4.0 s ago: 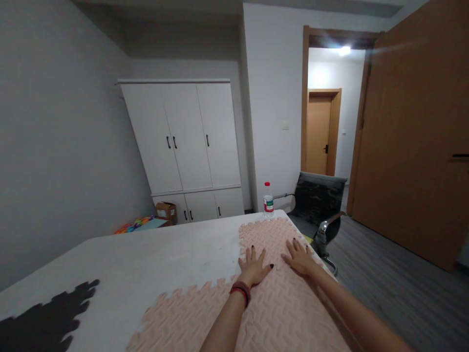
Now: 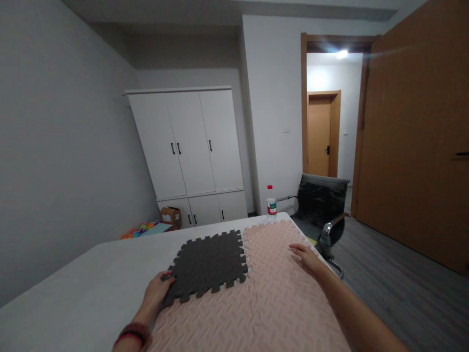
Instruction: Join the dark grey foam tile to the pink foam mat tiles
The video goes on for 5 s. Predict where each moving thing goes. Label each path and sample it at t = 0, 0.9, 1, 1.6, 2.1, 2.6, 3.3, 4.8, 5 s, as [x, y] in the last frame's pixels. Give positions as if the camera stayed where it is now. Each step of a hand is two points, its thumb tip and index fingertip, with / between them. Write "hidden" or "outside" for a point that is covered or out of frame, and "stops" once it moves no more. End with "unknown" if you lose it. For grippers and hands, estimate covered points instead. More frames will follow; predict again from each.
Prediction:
dark grey foam tile: [210, 261] [217, 258] [217, 258] [217, 256] [216, 257] [218, 256] [213, 256] [218, 257] [219, 255]
left hand: [174, 275]/[173, 271] [185, 271]/[184, 265] [185, 272]/[183, 265] [184, 271]/[184, 265] [183, 269]/[183, 264] [194, 267]/[190, 261] [206, 277]/[204, 264] [187, 268]/[183, 263] [193, 271]/[187, 262]

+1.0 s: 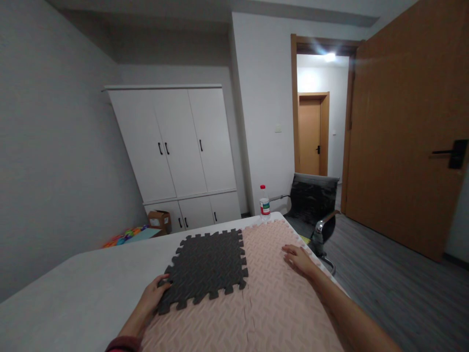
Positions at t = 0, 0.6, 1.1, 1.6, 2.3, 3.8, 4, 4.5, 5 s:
left hand: [173, 281]/[171, 274] [172, 280]/[171, 274] [171, 279]/[171, 273] [183, 275]/[178, 269] [196, 285]/[194, 271] [175, 277]/[171, 271] [181, 280]/[176, 270] [232, 241]/[235, 234] [244, 239]/[242, 233]

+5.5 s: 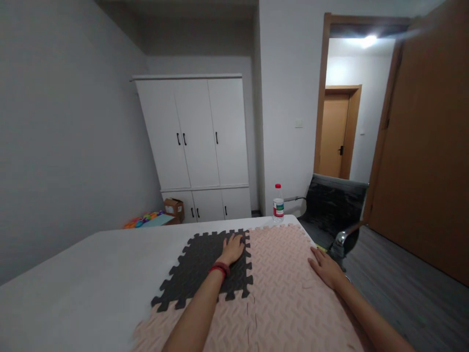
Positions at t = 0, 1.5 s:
left hand: [243, 244]/[243, 237] [220, 300]/[220, 270]

